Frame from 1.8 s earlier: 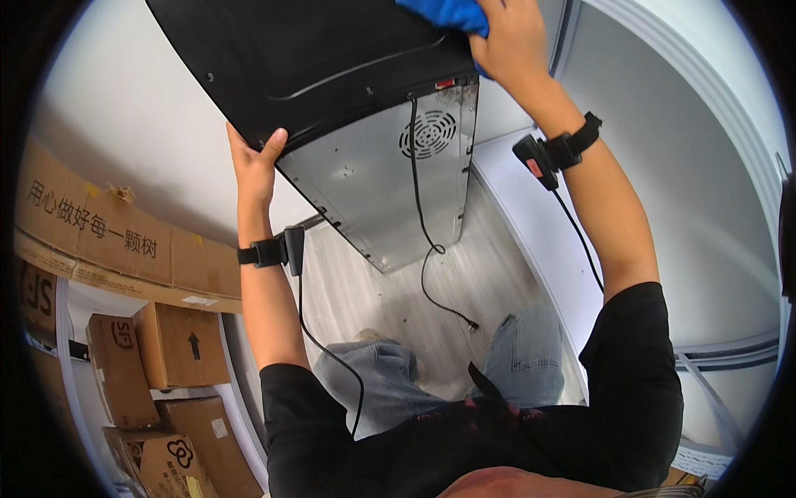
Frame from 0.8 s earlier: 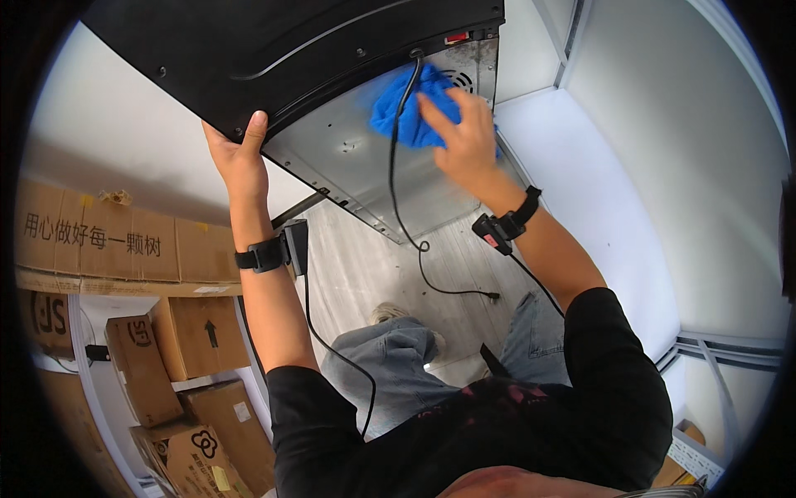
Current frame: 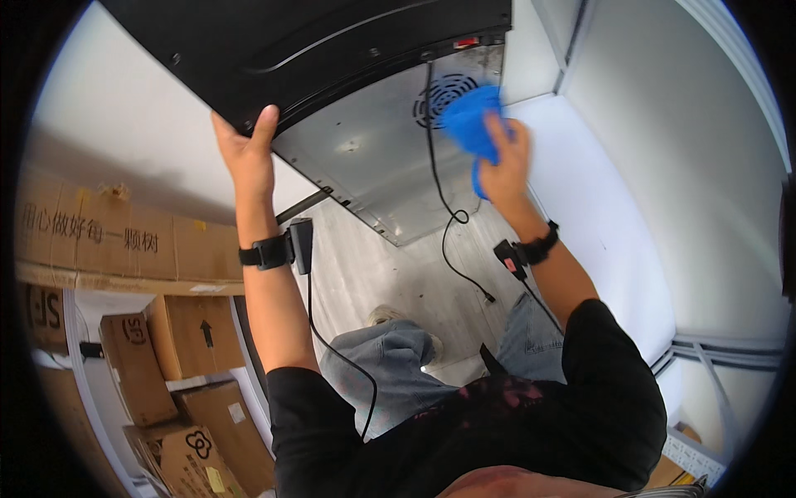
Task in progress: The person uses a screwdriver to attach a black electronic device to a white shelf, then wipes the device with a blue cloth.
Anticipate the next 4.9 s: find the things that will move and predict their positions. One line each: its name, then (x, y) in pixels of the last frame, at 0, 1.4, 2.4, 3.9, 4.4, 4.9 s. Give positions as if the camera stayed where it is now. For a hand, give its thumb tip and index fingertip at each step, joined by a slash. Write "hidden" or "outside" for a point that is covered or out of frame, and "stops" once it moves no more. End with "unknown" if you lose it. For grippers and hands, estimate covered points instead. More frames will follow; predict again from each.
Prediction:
blue cloth: (471, 122) (342, 154) (392, 211) (487, 139) (463, 167) (376, 216)
left hand: (273, 104)/(234, 83) (268, 128)/(244, 102) (322, 191)/(317, 174) (342, 213)/(336, 211) (366, 207)/(358, 199) (359, 196)/(352, 196)
right hand: (488, 152)/(489, 113) (374, 173)/(344, 148) (400, 206)/(373, 209) (478, 156)/(503, 130) (451, 181)/(474, 161) (391, 222)/(387, 211)

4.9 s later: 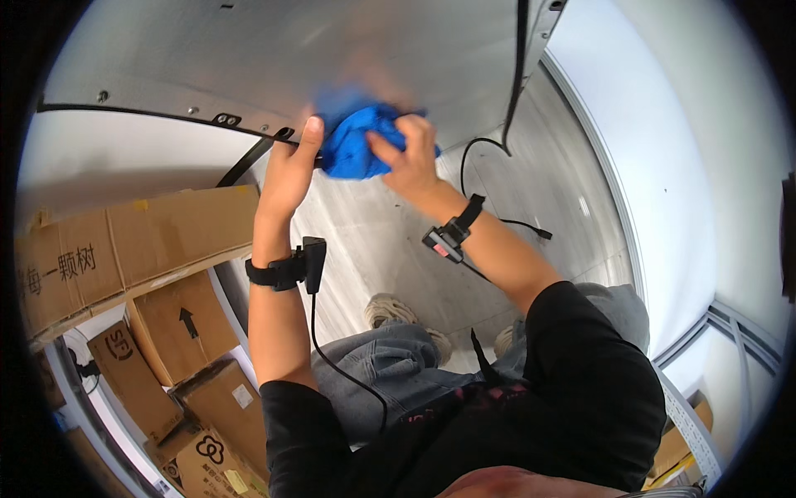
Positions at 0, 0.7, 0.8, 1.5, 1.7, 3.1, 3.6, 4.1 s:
blue cloth: (359, 139) (426, 119) (414, 125) (509, 119) (508, 121) (459, 95) (470, 74) (393, 70)
left hand: (318, 113)/(316, 113) (357, 142)/(345, 136) (359, 143)/(347, 138) (371, 145)/(356, 145) (369, 144)/(356, 144) (373, 145)/(354, 144) (375, 149)/(352, 149) (344, 118)/(299, 94)
right hand: (386, 145)/(375, 130) (409, 146)/(441, 116) (403, 151)/(432, 120) (490, 128)/(525, 115) (486, 131)/(516, 121) (427, 118)/(467, 89) (444, 98)/(488, 63) (402, 104)/(415, 48)

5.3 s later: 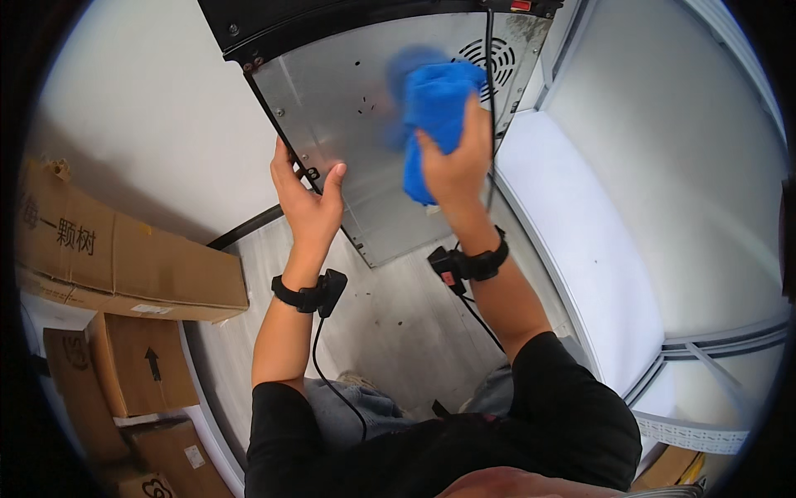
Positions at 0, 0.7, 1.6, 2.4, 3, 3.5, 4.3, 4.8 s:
blue cloth: (437, 115) (364, 105) (430, 73) (371, 128) (503, 70) (510, 47) (476, 146) (515, 197)
left hand: (341, 164)/(284, 132) (344, 163)/(290, 129) (345, 163)/(292, 130) (337, 163)/(292, 136) (328, 168)/(290, 143) (326, 169)/(285, 146) (328, 166)/(284, 142) (330, 179)/(281, 149)
right hand: (419, 134)/(460, 83) (388, 141)/(391, 72) (427, 103)/(452, 34) (388, 162)/(405, 98) (500, 97)/(531, 57) (523, 79)/(536, 33) (488, 170)/(491, 137) (513, 197)/(527, 161)

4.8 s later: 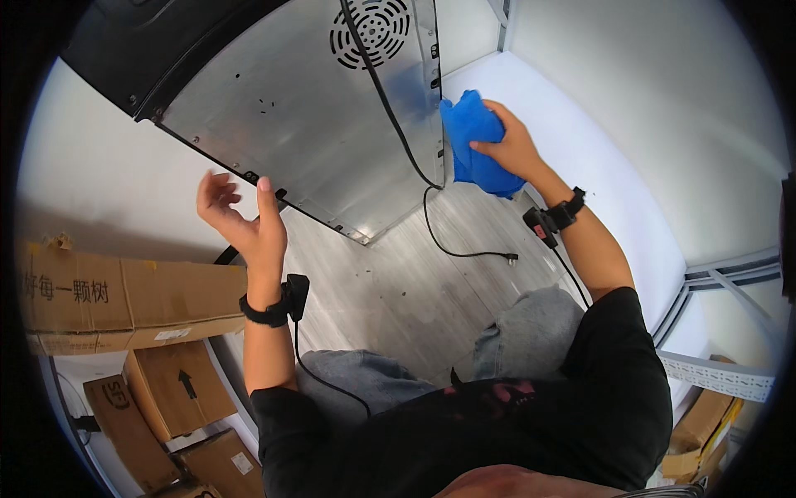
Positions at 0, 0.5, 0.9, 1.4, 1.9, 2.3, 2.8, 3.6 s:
blue cloth: (476, 143) (480, 166) (560, 244) (581, 261) (630, 266) stops
left hand: (265, 179)/(215, 168) (503, 181)/(490, 155) (576, 227)/(567, 218) (581, 281)/(577, 268) (563, 266)/(559, 261) (535, 234)/(533, 227) (622, 111)/(612, 109) unknown
right hand: (473, 144)/(479, 103) (499, 204)/(509, 137) (577, 234)/(580, 214) (591, 260)/(606, 254) (635, 262)/(647, 265) (642, 221)/(644, 214) unknown

